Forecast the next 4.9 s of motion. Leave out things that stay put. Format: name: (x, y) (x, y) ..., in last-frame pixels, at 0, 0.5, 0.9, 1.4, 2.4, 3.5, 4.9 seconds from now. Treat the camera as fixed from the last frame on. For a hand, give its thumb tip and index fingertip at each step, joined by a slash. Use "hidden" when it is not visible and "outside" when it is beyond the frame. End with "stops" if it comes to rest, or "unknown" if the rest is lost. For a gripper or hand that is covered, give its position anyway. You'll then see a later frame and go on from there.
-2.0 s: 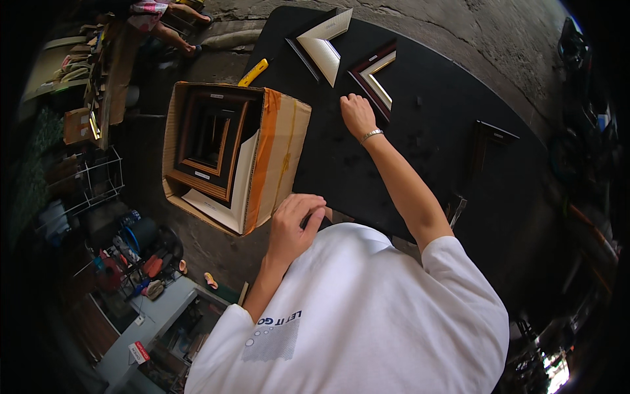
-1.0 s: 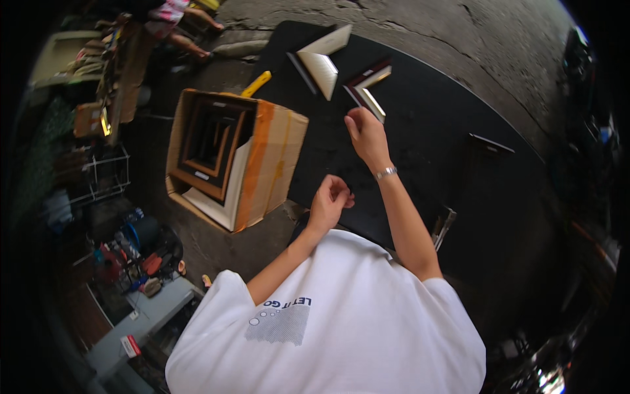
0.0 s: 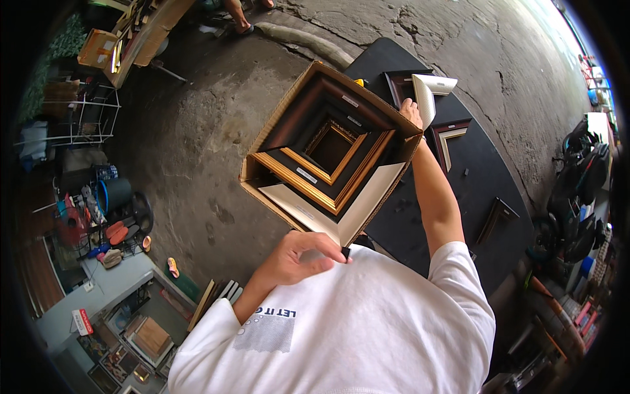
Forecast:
dark brown frame corner sample with black back: (392, 79) (387, 82) (458, 120) (488, 263) (504, 297) (498, 277) (483, 283)
small black tab: (345, 253) (324, 229) (371, 213) hidden hidden hidden hidden
left hand: (334, 267)/(341, 261) (310, 232)/(317, 233) (341, 223)/(364, 213) (451, 234)/(457, 228) (468, 277)/(463, 263) (457, 258)/(452, 242) (443, 264)/(440, 249)
right hand: (400, 108)/(405, 104) (393, 118)/(400, 109) (451, 140)/(448, 122) (431, 277)/(456, 264) (491, 285)/(491, 282) (501, 276)/(503, 274) (452, 265)/(459, 269)

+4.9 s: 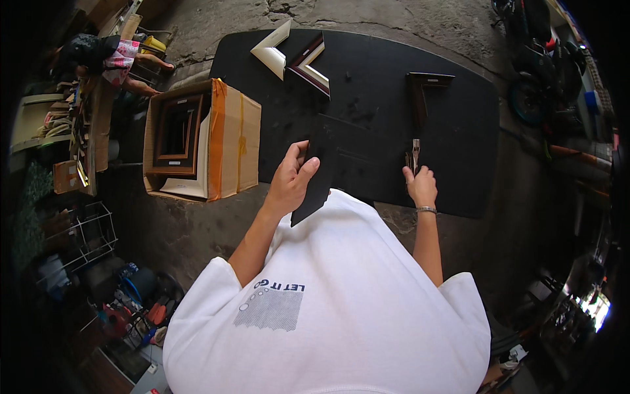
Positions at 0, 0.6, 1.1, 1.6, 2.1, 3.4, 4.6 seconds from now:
dark brown frame corner sample with black back: (327, 136) (309, 139) (308, 149) (308, 151) (251, 139) (307, 177) (316, 183)
metal staple gun: (413, 158) (418, 155) (338, 180) (363, 159) (420, 158) (417, 167) (417, 167)
small black tab: hidden hidden hidden hidden hidden (321, 183) (329, 198)
left hand: (316, 158)/(317, 149) (300, 160)/(299, 152) (307, 173)/(301, 159) (299, 169)/(295, 152) (262, 155)/(262, 135) (305, 159)/(305, 143) (315, 158)/(316, 160)
right hand: (406, 167)/(423, 168) (409, 153)/(411, 162) (345, 196)/(348, 185) (354, 169)/(358, 166) (412, 160)/(420, 169) (342, 140)/(342, 135) (426, 159)/(442, 156)

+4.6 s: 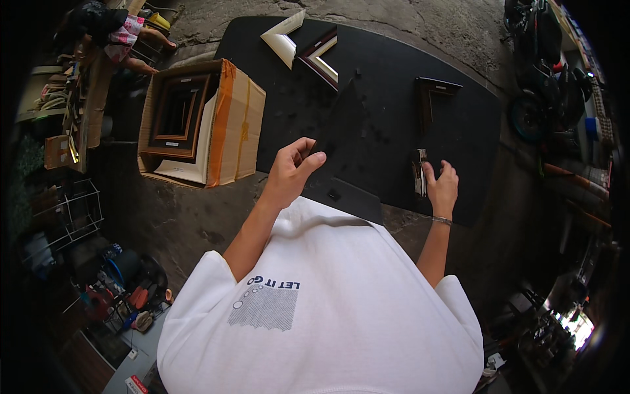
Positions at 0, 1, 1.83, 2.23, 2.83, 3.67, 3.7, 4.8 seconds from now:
dark brown frame corner sample with black back: (321, 178) (328, 182) (323, 176) (283, 185) (159, 126) (167, 84) stops
metal staple gun: (420, 172) (380, 177) (429, 154) (417, 152) (417, 157) stops
left hand: (323, 152)/(322, 154) (333, 160)/(333, 151) (328, 152)/(327, 146) (294, 201)/(295, 169) (161, 162)/(163, 147) (184, 128)/(170, 102) (185, 127)/(171, 101) (203, 141)/(194, 130)
right hand: (427, 163)/(443, 162) (379, 191)/(387, 180) (414, 157)/(414, 153) (414, 162)/(425, 155) (229, 118)/(217, 71) (195, 98)/(181, 76) (197, 95)/(184, 76) (294, 89)/(299, 80)

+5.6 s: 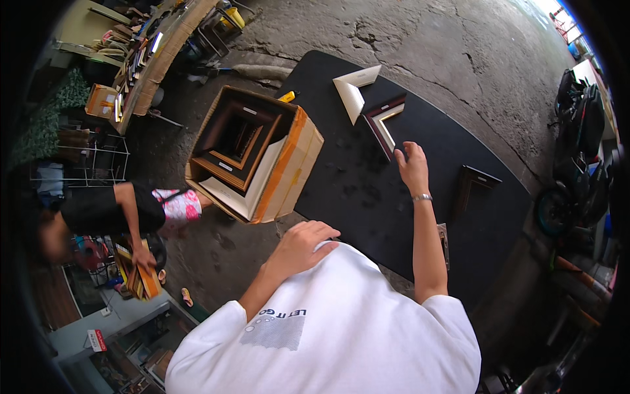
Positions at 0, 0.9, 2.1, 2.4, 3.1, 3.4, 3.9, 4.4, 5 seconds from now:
burgundy and silver frame corner sample with pale back: (374, 116) (370, 161) (285, 270) (256, 310) (286, 320) (290, 287) (270, 313) (256, 329) (241, 327)
left hand: (336, 245)/(336, 235) (365, 193)/(359, 174) (289, 299)/(272, 290) (254, 335)/(245, 328) (273, 323)/(272, 314) (285, 373)/(287, 378) (319, 392)/outside outside outside
right hand: (398, 149)/(406, 143) (368, 203)/(389, 183) (309, 282)/(296, 269) (283, 319)/(264, 307) (307, 317)/(283, 310) (314, 286)/(291, 275) (292, 313)/(272, 304) (277, 332)/(256, 324) (262, 335)/(243, 325)

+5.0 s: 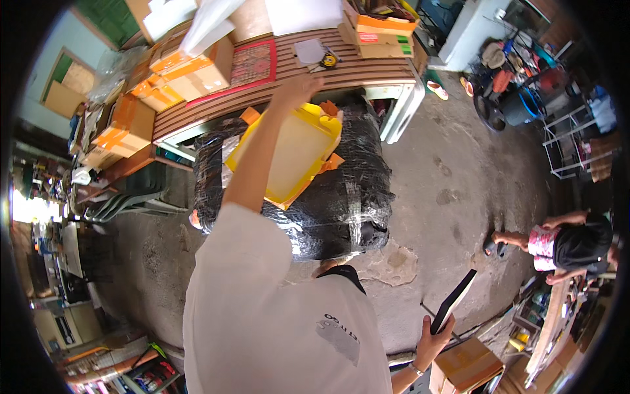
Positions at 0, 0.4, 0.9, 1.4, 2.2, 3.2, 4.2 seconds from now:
burgundy and silver frame corner sample with pale back: (448, 307) (441, 306) (440, 330) (422, 375) (414, 384) (412, 392) outside
small yellow cardboard box with orange tape: (288, 154) (286, 149) (431, 170) (386, 159) (516, 295) (530, 325) outside
translucent white plastic sheet: (210, 25) (260, 66) (260, 66) (260, 66) (260, 66) (260, 66) hidden
left hand: (322, 86)/(315, 80) (317, 176)/(309, 162) (384, 165)/(390, 143) (411, 158)/(412, 139) (514, 260)/(527, 246) (531, 287)/(536, 272) outside
right hand: (426, 319)/(447, 311) (419, 320)/(440, 313) (416, 336)/(437, 333) (399, 376)/(414, 376) (390, 381)/(402, 383) (385, 383)/(396, 390) outside

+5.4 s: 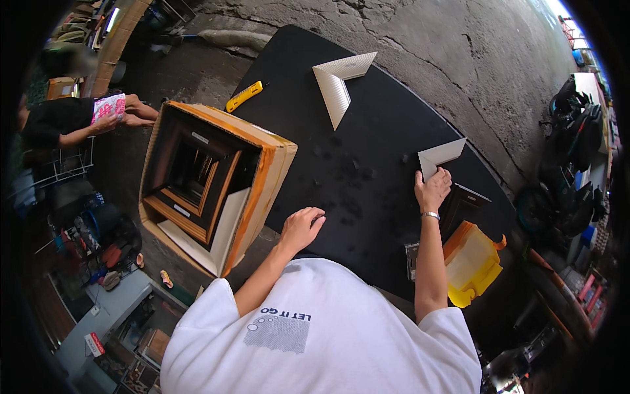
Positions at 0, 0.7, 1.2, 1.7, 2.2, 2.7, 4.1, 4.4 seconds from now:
cream frame corner sample: (329, 75) (345, 89) (323, 208) (272, 248) (289, 251) (335, 268) (348, 287) (370, 298)
metal staple gun: (411, 261) (411, 261) (411, 261) (411, 261) (411, 261) (411, 261) (415, 265) (370, 311)
small black tab: hidden hidden hidden hidden (360, 216) (327, 270) (331, 288) (349, 295)
left hand: (323, 218)/(322, 213) (319, 213)/(322, 211) (322, 237)/(329, 222) (274, 264)/(271, 251) (286, 263)/(290, 253) (323, 276)/(328, 263) (330, 295)/(333, 275) (346, 300)/(348, 279)
right hand: (421, 170)/(442, 165) (348, 116)/(364, 104) (355, 226)/(348, 214) (342, 185)/(346, 183) (362, 221)/(361, 214) (343, 281)/(332, 276) (404, 264)/(409, 265) (372, 312)/(376, 304)

